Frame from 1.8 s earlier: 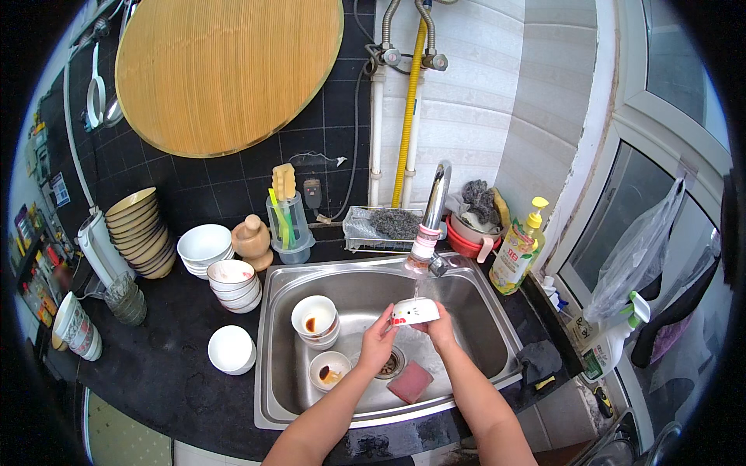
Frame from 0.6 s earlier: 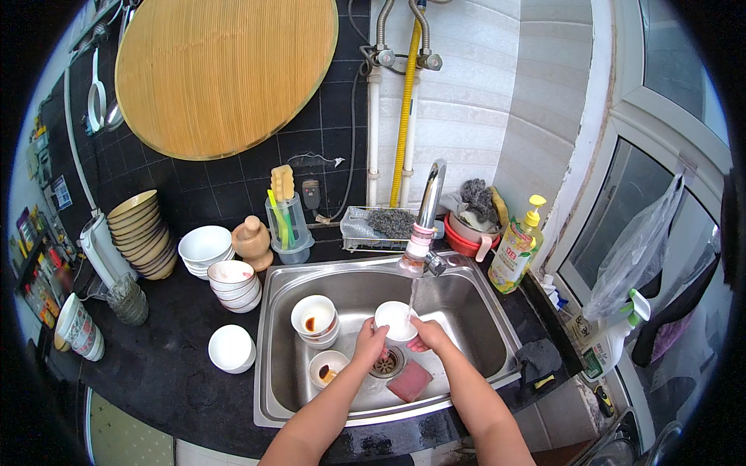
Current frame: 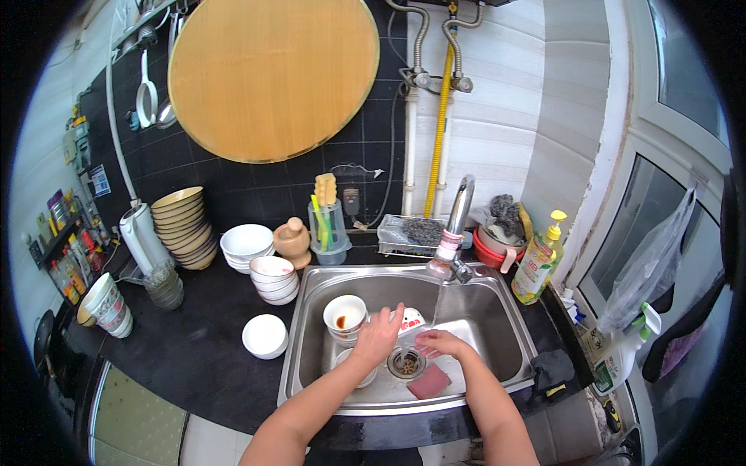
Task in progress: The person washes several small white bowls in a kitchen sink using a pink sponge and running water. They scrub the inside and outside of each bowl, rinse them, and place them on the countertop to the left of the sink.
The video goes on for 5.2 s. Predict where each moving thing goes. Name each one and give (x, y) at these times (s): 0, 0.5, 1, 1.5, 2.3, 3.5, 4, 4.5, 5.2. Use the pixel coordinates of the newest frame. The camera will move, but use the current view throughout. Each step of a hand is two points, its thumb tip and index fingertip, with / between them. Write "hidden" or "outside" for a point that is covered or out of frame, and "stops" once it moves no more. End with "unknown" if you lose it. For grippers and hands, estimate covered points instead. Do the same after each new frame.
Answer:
white bowl with red cartoon print: (409, 320) (381, 318) (281, 310) (263, 327) stops
white bowl with faint line drawing: (353, 368) (353, 368) (353, 368) (353, 368) (355, 367) (438, 332) (428, 330) stops
left hand: (394, 329)/(400, 306) (364, 325)/(368, 307) (260, 313)/(259, 302) (251, 328)/(244, 328) (245, 312)/(240, 309) (417, 339)/(417, 334) (418, 353)/(413, 321) (430, 347)/(428, 336) (437, 341)/(434, 333)
right hand: (417, 340)/(418, 340) (426, 347)/(433, 338) (426, 351)/(430, 342) (426, 357)/(428, 349) (376, 361)/(390, 360) (458, 343)/(463, 346) (448, 339)/(452, 347) (448, 319)/(448, 330) (439, 311)/(442, 310)

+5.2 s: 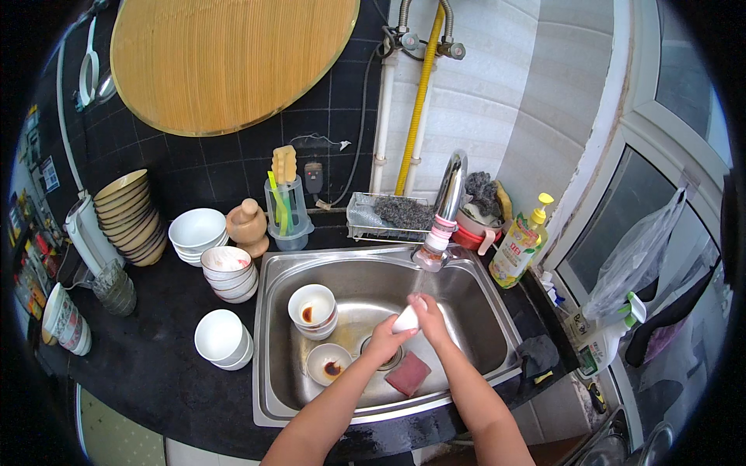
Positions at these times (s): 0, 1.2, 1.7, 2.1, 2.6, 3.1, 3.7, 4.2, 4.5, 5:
white bowl with faint line drawing: (406, 319) (403, 311) (397, 309) (398, 308) (396, 308) (398, 309) (397, 308) (400, 308) (399, 309) (408, 303)
left hand: (415, 331)/(410, 322) (383, 305)/(403, 303) (388, 308)/(377, 306) (394, 311)/(378, 310) (392, 311)/(378, 310) (395, 312)/(381, 310) (394, 311)/(381, 309) (397, 311)/(381, 310) (396, 311)/(385, 311) (406, 319)/(384, 302)
right hand: (414, 298)/(416, 296) (423, 292)/(411, 299) (419, 298)/(407, 299) (404, 310)/(404, 298) (402, 310)/(401, 299) (408, 312)/(406, 299) (409, 312)/(406, 299) (412, 303)/(409, 297) (415, 299)/(407, 301) (425, 294)/(417, 290)

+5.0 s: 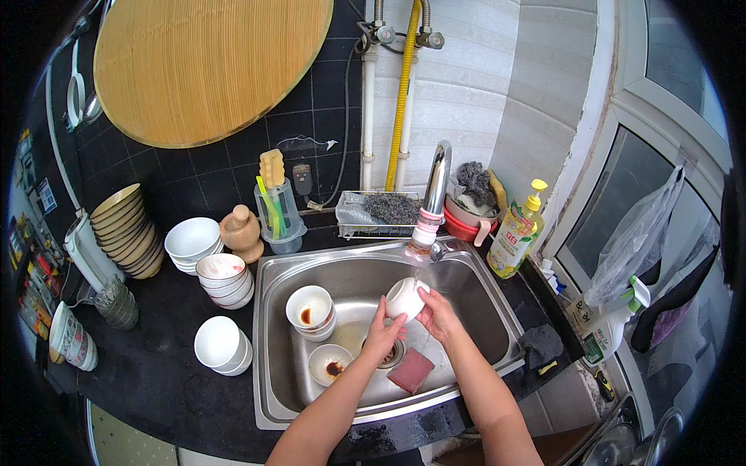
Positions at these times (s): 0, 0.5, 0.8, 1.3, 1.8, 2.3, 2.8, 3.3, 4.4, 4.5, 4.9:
white bowl with faint line drawing: (407, 299) (396, 302) (392, 308) (389, 310) (392, 307) (398, 312) (390, 306) (395, 313) (394, 309) (389, 304) (393, 310)
left hand: (404, 316)/(382, 300) (390, 305)/(383, 305) (384, 312)/(380, 313) (374, 310)/(371, 312) (394, 321)/(373, 304) (390, 322)/(373, 305) (389, 321)/(372, 304) (387, 323)/(372, 308) (395, 323)/(371, 306) (394, 323)/(370, 306) (389, 326)/(372, 308)
right hand: (422, 289)/(415, 285) (402, 306)/(397, 306) (397, 338)/(392, 329) (401, 337)/(396, 319) (394, 324)/(400, 325) (402, 313)/(413, 315) (390, 324)/(393, 327) (402, 312)/(412, 314) (398, 316)/(403, 320) (396, 319)/(401, 325) (397, 322)/(404, 333)

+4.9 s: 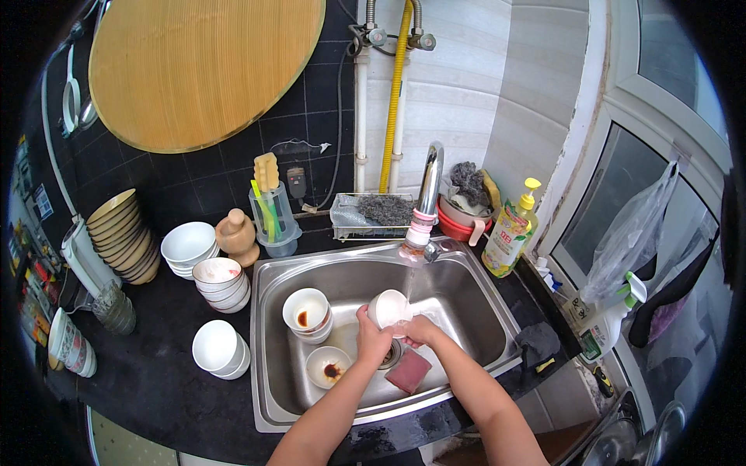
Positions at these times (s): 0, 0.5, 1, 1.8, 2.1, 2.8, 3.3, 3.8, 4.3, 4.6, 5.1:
white bowl with faint line drawing: (389, 311) (395, 332) (394, 316) (396, 312) (397, 305) (392, 302) (400, 298) (380, 304) (399, 317) (396, 321) (356, 309)
left hand: (386, 327)/(368, 309) (388, 338)/(391, 328) (382, 329)/(375, 310) (399, 338)/(400, 326) (399, 327)/(400, 319) (382, 306)/(391, 297) (378, 309)/(379, 308) (373, 320)/(365, 304) (386, 323)/(396, 328) (384, 322)/(381, 321) (341, 323)/(341, 295)
right hand: (394, 323)/(401, 334) (384, 320)/(383, 310) (404, 324)/(405, 316) (412, 304)/(420, 301) (388, 318)/(402, 286) (416, 287)/(397, 296) (408, 296)/(405, 289) (405, 320)/(395, 318) (433, 298)/(426, 291) (423, 306)/(416, 302) (416, 315)/(407, 308)

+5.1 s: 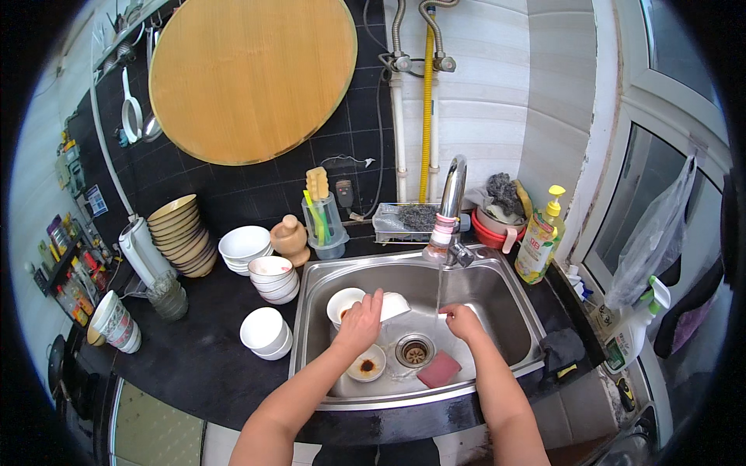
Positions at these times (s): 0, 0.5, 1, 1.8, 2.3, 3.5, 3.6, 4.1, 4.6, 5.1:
white bowl with faint line drawing: (392, 306) (365, 304) (262, 304) (265, 321) (254, 316) stops
white bowl with red foot ring: (366, 363) (366, 363) (366, 363) (366, 361) (412, 340) (440, 324) (437, 324) (429, 311) (431, 310) (424, 302)
left hand: (378, 318)/(379, 292) (347, 306)/(346, 289) (245, 306)/(244, 303) (246, 310)/(236, 313) (253, 296)/(253, 287) (432, 339)/(434, 332) (433, 338)/(432, 331) (425, 317)/(429, 322) (427, 316)/(429, 319) (408, 309)/(420, 308)
right hand: (449, 318)/(442, 311) (448, 321)/(439, 316) (442, 329)/(439, 325) (393, 360)/(401, 359) (438, 342)/(442, 343) (461, 324)/(463, 332) (458, 320)/(462, 330) (426, 307)/(444, 292) (430, 299)/(444, 289) (451, 290)/(439, 295)

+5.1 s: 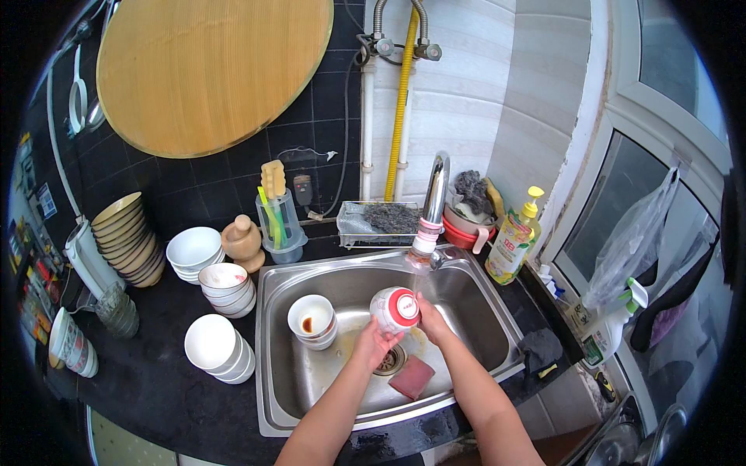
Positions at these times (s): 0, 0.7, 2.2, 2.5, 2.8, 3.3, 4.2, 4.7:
left hand: (375, 315)/(388, 313) (374, 319)/(389, 316) (406, 328)/(393, 329) (413, 340)/(397, 326) (393, 326)/(380, 318) (386, 329)/(368, 309) (392, 330)/(368, 312) (400, 330)/(370, 312)
right hand: (420, 294)/(406, 298) (411, 299)/(405, 297) (402, 304)/(410, 295) (418, 319)/(414, 308) (408, 317)/(409, 298) (391, 326)/(404, 332) (398, 321)/(409, 326) (393, 325)/(404, 332)

